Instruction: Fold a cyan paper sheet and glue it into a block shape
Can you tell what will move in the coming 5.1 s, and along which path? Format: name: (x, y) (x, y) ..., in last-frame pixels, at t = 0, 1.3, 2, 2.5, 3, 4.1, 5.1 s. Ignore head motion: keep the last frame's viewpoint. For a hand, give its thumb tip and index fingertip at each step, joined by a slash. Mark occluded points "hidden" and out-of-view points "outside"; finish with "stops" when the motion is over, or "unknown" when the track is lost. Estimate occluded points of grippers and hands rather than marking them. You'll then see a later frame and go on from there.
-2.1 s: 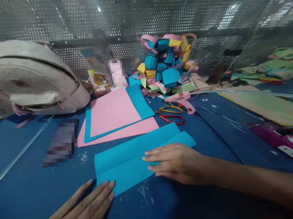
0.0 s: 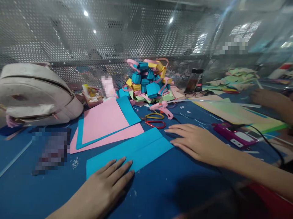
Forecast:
cyan folded paper sheet: (130, 157) (124, 168) (122, 158) (123, 158) (124, 157) (123, 153) (124, 153)
left hand: (125, 188)/(136, 172) (112, 196)/(126, 171) (115, 189)/(126, 170) unknown
right hand: (175, 142)/(171, 145) (146, 188)/(128, 171) (143, 196)/(133, 185) unknown

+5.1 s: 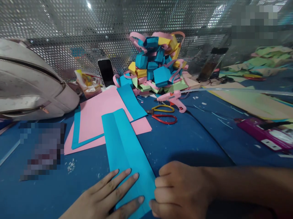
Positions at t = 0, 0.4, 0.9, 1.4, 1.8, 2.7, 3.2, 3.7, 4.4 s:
left hand: outside/(144, 201) outside/(144, 193) outside/(145, 193) outside/(145, 192) outside/(122, 177) unknown
right hand: (155, 207)/(160, 204) (154, 211)/(160, 203) (156, 218)/(156, 200) outside/(140, 210) outside/(141, 211) outside/(143, 215) outside/(144, 218) (152, 194)/(141, 192) (158, 195)/(133, 151)

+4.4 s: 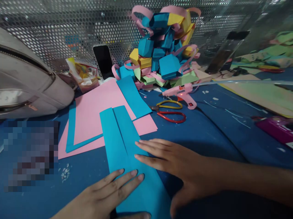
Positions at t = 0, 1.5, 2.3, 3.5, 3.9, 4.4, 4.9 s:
cyan folded paper sheet: (128, 158) (130, 161) (128, 167) (122, 181) (121, 182) (122, 175) (123, 164)
left hand: outside/(156, 214) outside/(156, 216) outside outside outside outside outside
right hand: (170, 215)/(138, 158) outside/(135, 169) outside/(152, 187) (115, 163)/(99, 141) (115, 193)/(92, 171) (100, 157)/(92, 136) (93, 132)/(89, 115)

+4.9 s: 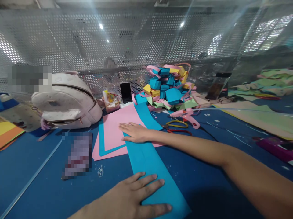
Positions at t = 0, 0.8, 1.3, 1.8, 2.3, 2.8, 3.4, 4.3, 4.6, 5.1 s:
cyan folded paper sheet: (147, 163) (155, 171) (132, 152) (150, 169) (153, 169) (154, 177) (152, 174) (154, 174) (153, 174) (157, 179)
left hand: outside/(176, 209) outside/(180, 204) (124, 165)/(131, 138) (132, 160)/(140, 150) (125, 167)/(137, 160) (134, 187)/(141, 179) (139, 186)/(144, 178) (146, 176)/(145, 173) (145, 167)/(142, 172) (134, 185)/(130, 192)
right hand: (122, 140)/(118, 128) (132, 142)/(127, 149) (138, 139)/(139, 136) (164, 164)/(154, 150) (171, 161)/(169, 157) (174, 187)/(173, 173) (165, 181)/(166, 176) (161, 170)/(157, 166) (159, 166)/(157, 167) (170, 161)/(171, 163)

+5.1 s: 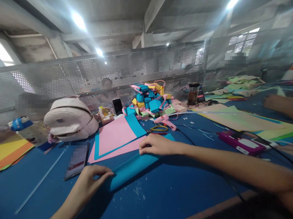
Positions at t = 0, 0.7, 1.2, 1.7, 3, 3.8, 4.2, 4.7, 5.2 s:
cyan folded paper sheet: (131, 167) (128, 170) (126, 170) (126, 170) (139, 168) (134, 171) stops
left hand: (114, 170)/(113, 178) (92, 176)/(91, 184) (92, 177)/(87, 187) (96, 175)/(98, 179) (123, 182)/(136, 172) (119, 180)/(134, 172) (117, 179)/(134, 173) stops
right hand: (141, 153)/(142, 156) (152, 151)/(154, 154) (154, 151)/(154, 149) (154, 143)/(156, 147) (154, 156)/(142, 157) (149, 202)/(134, 171) (161, 181)/(150, 157) (168, 169)/(159, 149) (146, 194)/(136, 167)

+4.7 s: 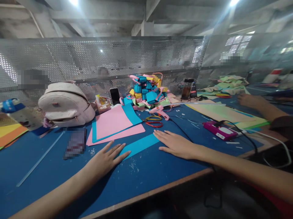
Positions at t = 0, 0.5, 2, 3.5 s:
cyan folded paper sheet: (131, 149) (131, 149) (130, 151) (133, 158)
left hand: (113, 157)/(130, 152) (114, 158)/(130, 152) (93, 184)/(106, 170) (122, 160)/(130, 147)
right hand: (159, 149)/(153, 134) (139, 167)/(131, 147) (161, 150)/(152, 136) (145, 161)/(142, 152)

